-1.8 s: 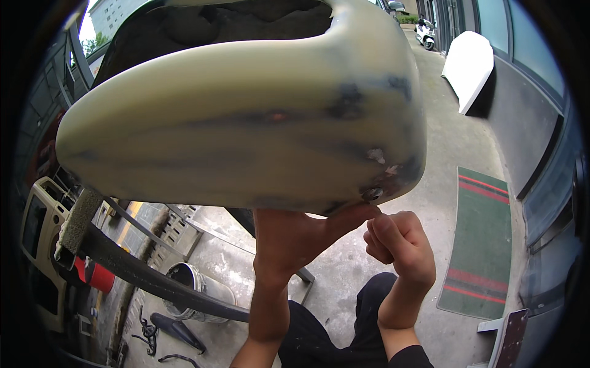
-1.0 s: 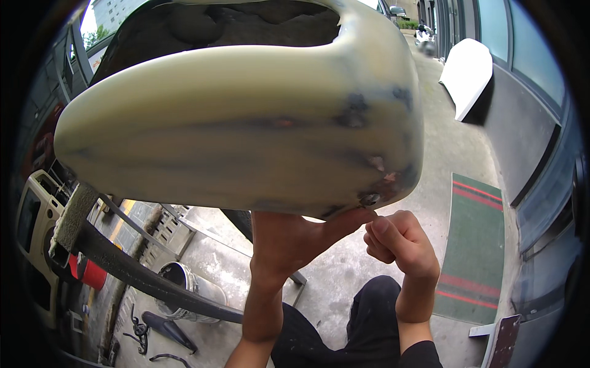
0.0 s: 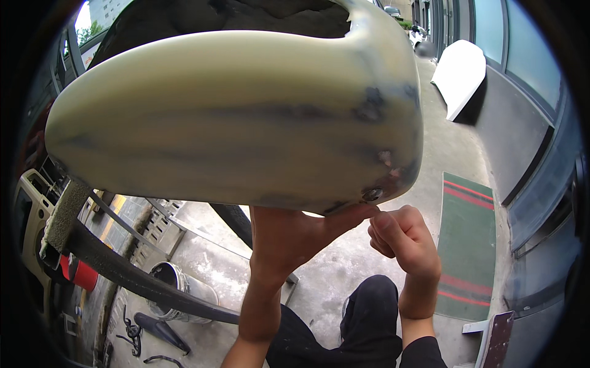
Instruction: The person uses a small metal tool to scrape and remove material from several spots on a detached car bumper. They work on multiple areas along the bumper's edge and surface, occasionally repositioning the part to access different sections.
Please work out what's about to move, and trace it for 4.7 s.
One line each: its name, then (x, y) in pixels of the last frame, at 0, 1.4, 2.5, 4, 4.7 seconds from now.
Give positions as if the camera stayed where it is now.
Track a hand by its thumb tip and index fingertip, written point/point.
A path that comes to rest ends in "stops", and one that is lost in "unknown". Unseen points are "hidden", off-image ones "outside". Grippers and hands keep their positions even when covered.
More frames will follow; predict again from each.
small metal scraping tool: (378, 209) (368, 217) (359, 219) (362, 222) (359, 228)
left hand: (366, 210)/(343, 171) (363, 215)/(335, 172) (357, 212)/(331, 182) (364, 223)/(336, 172) (365, 224)/(336, 187)
right hand: (379, 215)/(399, 247) (375, 221)/(379, 257) (366, 224)/(368, 266) (363, 230)/(358, 266) (365, 234)/(359, 273)

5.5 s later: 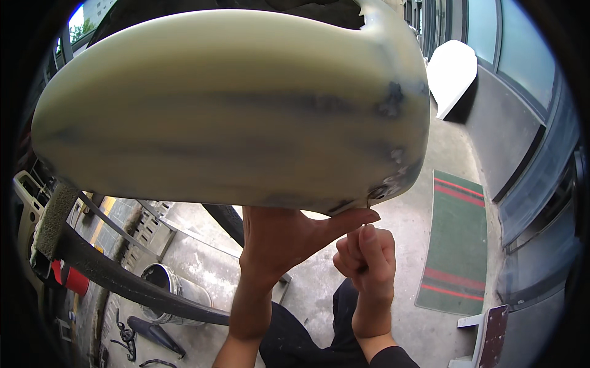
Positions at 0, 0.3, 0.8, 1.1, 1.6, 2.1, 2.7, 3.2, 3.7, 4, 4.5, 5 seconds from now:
small metal scraping tool: (366, 221) (370, 220) (374, 215) (371, 217) (367, 219) hidden hidden (366, 213) (365, 221) (367, 220) (360, 224) (353, 227)
left hand: (365, 217)/(343, 171) (365, 216)/(339, 171) (371, 214)/(341, 171) (369, 213)/(338, 165) (366, 213)/(338, 170) (361, 212)/(345, 175) (369, 204)/(345, 164) (365, 206)/(344, 170) (366, 203)/(345, 168) (365, 206)/(345, 172) (362, 211)/(341, 178) (359, 210)/(342, 179)
right hand: (368, 225)/(364, 262) (370, 224)/(371, 260) (375, 218)/(383, 253) (365, 216)/(370, 246) (370, 219)/(378, 254) (366, 219)/(367, 257) (367, 215)/(370, 252) (362, 214)/(362, 248) (375, 229)/(355, 246) (370, 230)/(346, 227) (361, 231)/(339, 233) (360, 237)/(332, 247)

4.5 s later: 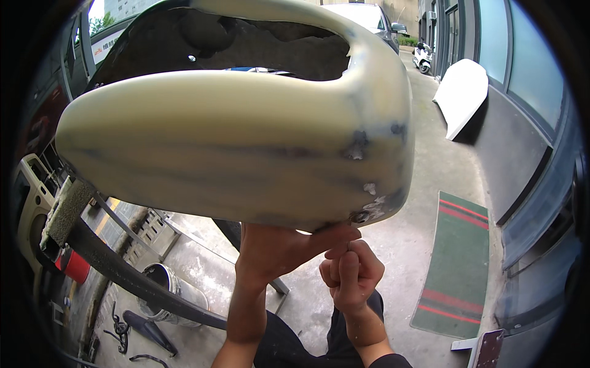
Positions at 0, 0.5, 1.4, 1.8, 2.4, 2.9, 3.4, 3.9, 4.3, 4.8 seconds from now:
small metal scraping tool: (349, 246) (341, 248) hidden hidden hidden hidden (319, 253) (333, 325) (309, 358) (340, 360)
left hand: (349, 234)/(333, 202) (346, 233)/(333, 203) (353, 233)/(336, 201) (344, 236)/(333, 203) (339, 230)/(332, 204) (339, 232)/(318, 215) (325, 240)/(312, 217) (295, 280)/(293, 267) (320, 350)/(328, 332) (325, 324)/(331, 320)
right hand: (349, 252)/(329, 253) (347, 258)/(320, 265) (345, 255)/(319, 264) (343, 254)/(313, 267) (345, 251)/(313, 266) (327, 258)/(297, 280) (317, 261)/(293, 292) (345, 308)/(334, 299) (335, 335)/(316, 331) (350, 356)/(346, 347)

